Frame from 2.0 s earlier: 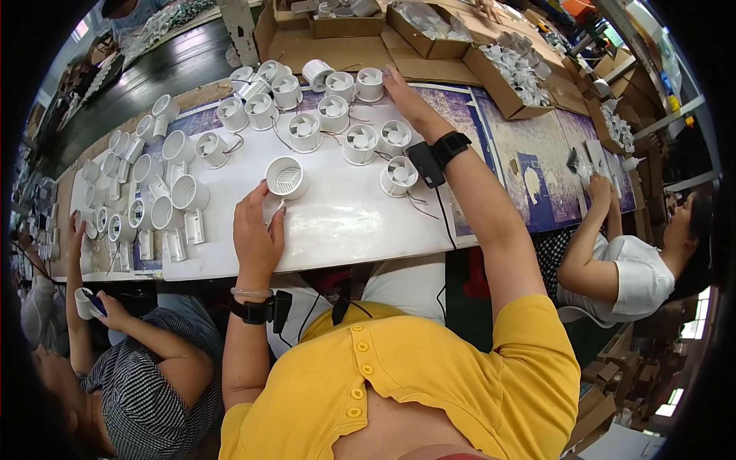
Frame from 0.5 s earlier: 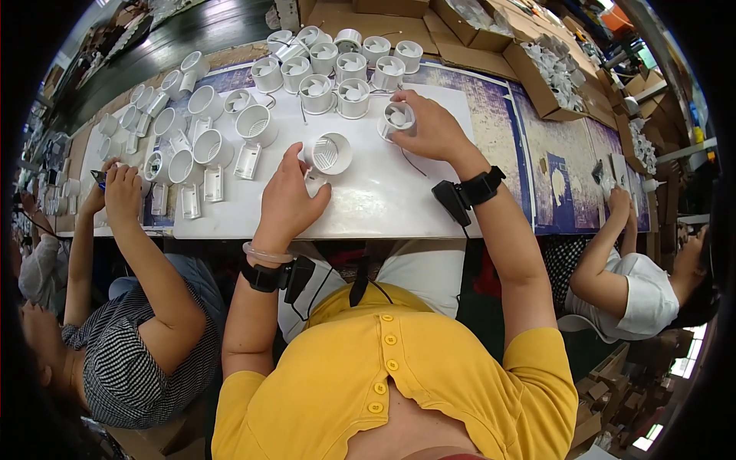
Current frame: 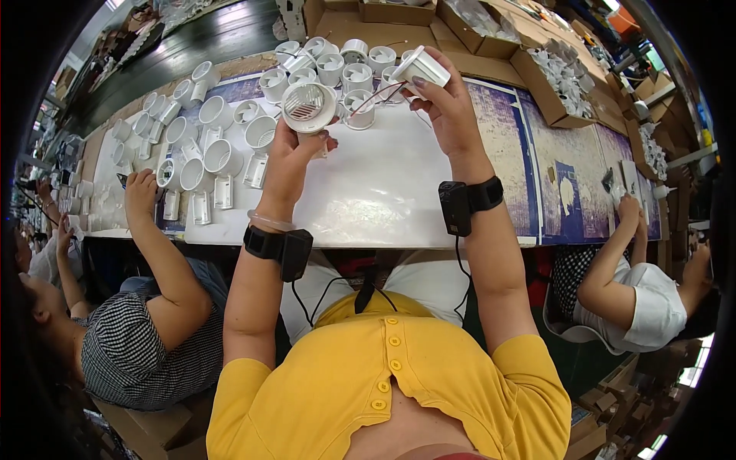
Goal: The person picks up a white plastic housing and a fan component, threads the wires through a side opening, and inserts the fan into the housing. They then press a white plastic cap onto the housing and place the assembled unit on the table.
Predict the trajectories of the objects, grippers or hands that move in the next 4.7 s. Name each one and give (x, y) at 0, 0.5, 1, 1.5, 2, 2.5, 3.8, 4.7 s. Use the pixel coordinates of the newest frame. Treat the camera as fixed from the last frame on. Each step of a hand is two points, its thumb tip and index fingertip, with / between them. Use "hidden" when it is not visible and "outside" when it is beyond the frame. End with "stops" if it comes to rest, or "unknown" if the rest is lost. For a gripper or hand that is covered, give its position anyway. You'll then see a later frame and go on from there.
white plastic fan housing with handle: (308, 107) (336, 109) (351, 159) (344, 120) (328, 95) (328, 96) (331, 97) (354, 107)
white fan component with wires: (422, 71) (445, 76) (442, 79) (442, 77) (433, 77) (415, 79) (393, 88) (384, 140)
left hand: (323, 138)/(315, 111) (325, 139)/(317, 102) (311, 164)/(336, 129) (335, 155)/(342, 121) (328, 132)/(330, 94) (329, 121)/(322, 90) (330, 120)/(320, 91) (351, 131)/(345, 109)
right hand: (420, 81)/(424, 53) (451, 81)/(448, 65) (447, 83)/(449, 69) (448, 81)/(444, 65) (434, 89)/(439, 58) (402, 96)/(423, 62) (382, 102)/(402, 70) (386, 132)/(391, 110)

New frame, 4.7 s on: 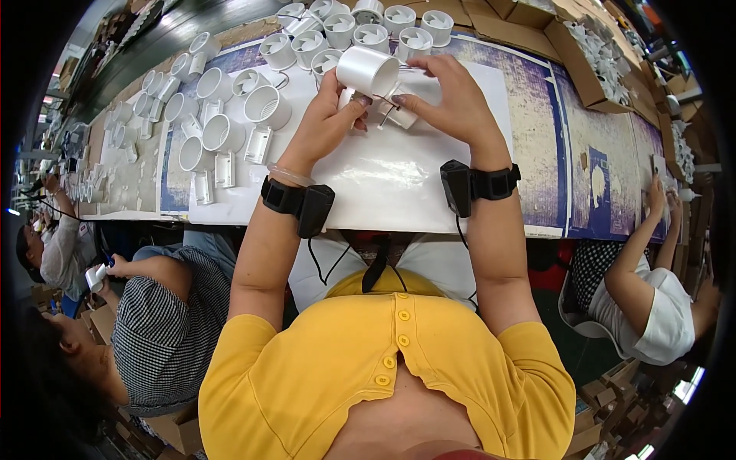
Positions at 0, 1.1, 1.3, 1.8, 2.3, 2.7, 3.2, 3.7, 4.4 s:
white plastic fan housing with handle: (367, 72) (374, 81) (373, 78) (364, 74) (370, 78) (371, 80) (372, 82) (374, 84) (374, 88)
white fan component with wires: (401, 110) (410, 129) (406, 130) stops
left hand: (364, 99)/(357, 75) (373, 110)/(374, 83) (368, 106)/(370, 80) (362, 104)/(365, 72) (364, 107)/(369, 78) (361, 109)/(369, 81) (365, 106)/(373, 85) (365, 107)/(374, 87) (361, 113)/(373, 80)
right hand: (404, 101)/(410, 76) (397, 101)/(390, 90) (392, 98)/(387, 88) (389, 98)/(386, 89) (380, 98)/(381, 89) (379, 101)/(377, 95) (381, 100)/(376, 94) (383, 111)/(375, 100) (383, 109)/(375, 102)

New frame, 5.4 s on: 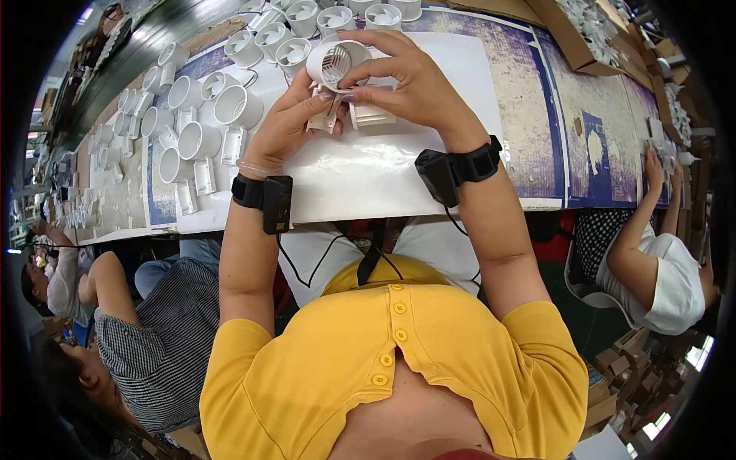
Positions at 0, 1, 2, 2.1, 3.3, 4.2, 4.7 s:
white plastic fan housing with handle: (337, 66) (344, 69) (345, 64) (345, 61) (338, 60) (363, 89) (358, 92)
white fan component with wires: (371, 115) (371, 115) (371, 115) (371, 115) (387, 46) (374, 63) (368, 68)
left hand: (329, 93)/(339, 63) (331, 98)/(343, 68) (337, 89)/(346, 63) (334, 89)/(344, 61) (340, 84)/(339, 64) (350, 106)/(355, 88) (351, 113)/(343, 104)
right hand: (356, 93)/(344, 81) (357, 97)/(348, 85) (363, 92)/(356, 83) (365, 91)/(356, 75) (400, 36)/(395, 18) (366, 77)/(353, 41) (356, 89)/(345, 49)

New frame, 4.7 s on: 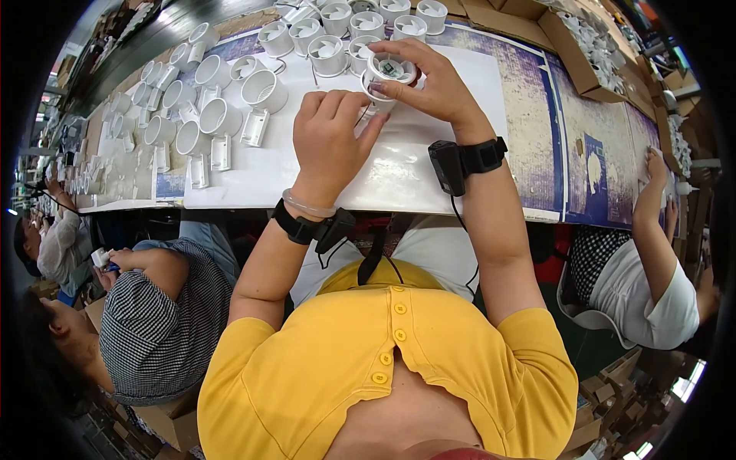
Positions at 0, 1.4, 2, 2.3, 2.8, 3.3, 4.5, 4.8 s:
white plastic fan housing with handle: (381, 92) (372, 92) (367, 96) (371, 98) (380, 89) (379, 91) (371, 90) (363, 71)
white fan component with wires: (392, 71) (375, 74) (368, 86) (372, 90) (388, 66) (380, 67) (364, 56) (360, 53)
left hand: (372, 110)/(365, 101) (358, 132)/(361, 125) (356, 150)/(356, 144) (349, 142)/(349, 132) (326, 46)/(390, 49) (348, 57)/(388, 63) (346, 57)/(359, 45) (326, 48)/(352, 40)
right hand: (379, 89)/(373, 52) (374, 96)/(354, 68) (371, 108)/(346, 83) (377, 116)/(351, 83) (391, 86)/(366, 55) (388, 66)/(360, 59) (375, 91)/(363, 76) (392, 80)/(384, 73)

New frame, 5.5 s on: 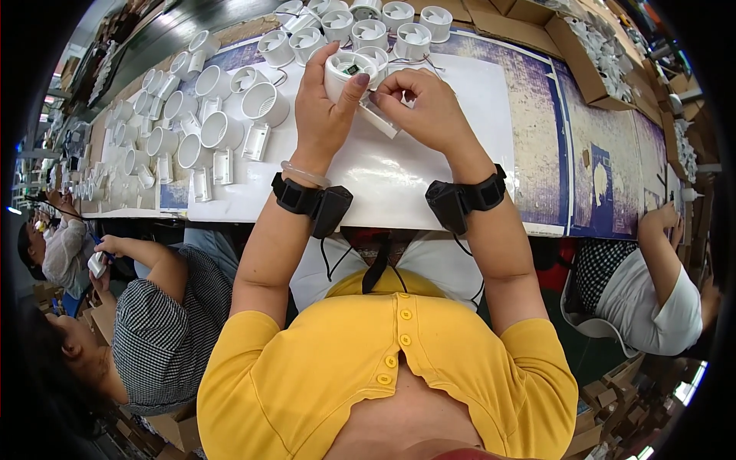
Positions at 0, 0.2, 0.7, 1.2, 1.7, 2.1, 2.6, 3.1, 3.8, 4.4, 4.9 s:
white plastic fan housing with handle: (348, 79) (353, 83) (380, 103) (388, 108) (399, 119) (382, 102) (393, 112) (396, 116) (396, 114) (392, 120) (400, 111)
left hand: (365, 76)/(338, 48) (361, 72)/(343, 52) (406, 134)/(381, 63) (401, 133)/(390, 75) (408, 140)/(405, 92) (399, 127)/(384, 80) (406, 137)/(400, 88) (408, 144)/(392, 84) (409, 145)/(393, 84) (408, 146)/(396, 87) (419, 147)/(395, 71)
right hand: (382, 99)/(385, 98) (389, 90)/(392, 85) (404, 84)/(403, 80) (404, 83)/(408, 77) (408, 78)/(412, 71) (424, 90)/(414, 77) (415, 86)/(404, 78) (404, 72)/(394, 64) (406, 89)/(393, 77) (394, 93)/(395, 88) (393, 88)/(389, 81)

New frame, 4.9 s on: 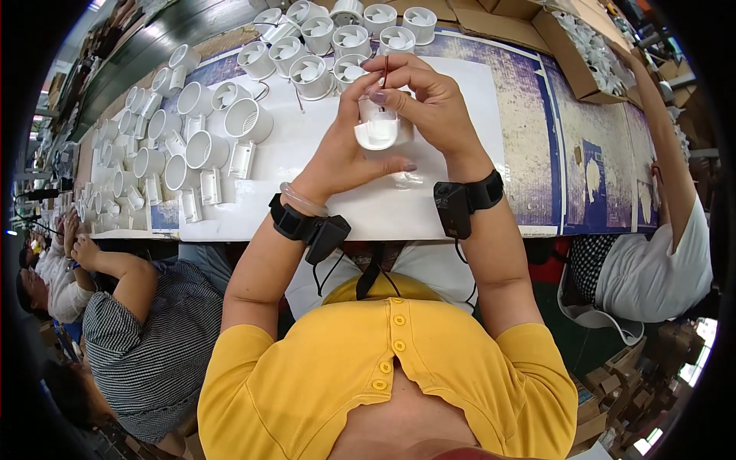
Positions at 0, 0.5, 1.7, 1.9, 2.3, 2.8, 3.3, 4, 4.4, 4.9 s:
white plastic fan housing with handle: (384, 121) (380, 117) (382, 115) (380, 118) (354, 101) (369, 102) (369, 107) (368, 84) (361, 99) (380, 95)
left hand: (406, 155)/(378, 79) (414, 144)/(355, 68) (411, 140)/(371, 85) (409, 137)/(373, 84) (398, 123)/(340, 74) (388, 130)/(353, 68) (352, 100)/(354, 80) (387, 114)/(347, 63) (369, 115)/(344, 66) (347, 80)/(356, 67)
right hand: (375, 98)/(371, 90) (394, 63)/(376, 74) (381, 86)/(376, 81) (381, 87)/(376, 81) (386, 68)/(358, 67) (400, 65)/(378, 68) (392, 67)/(370, 73) (440, 51)/(391, 45) (372, 91)/(365, 54) (373, 92)/(381, 64)

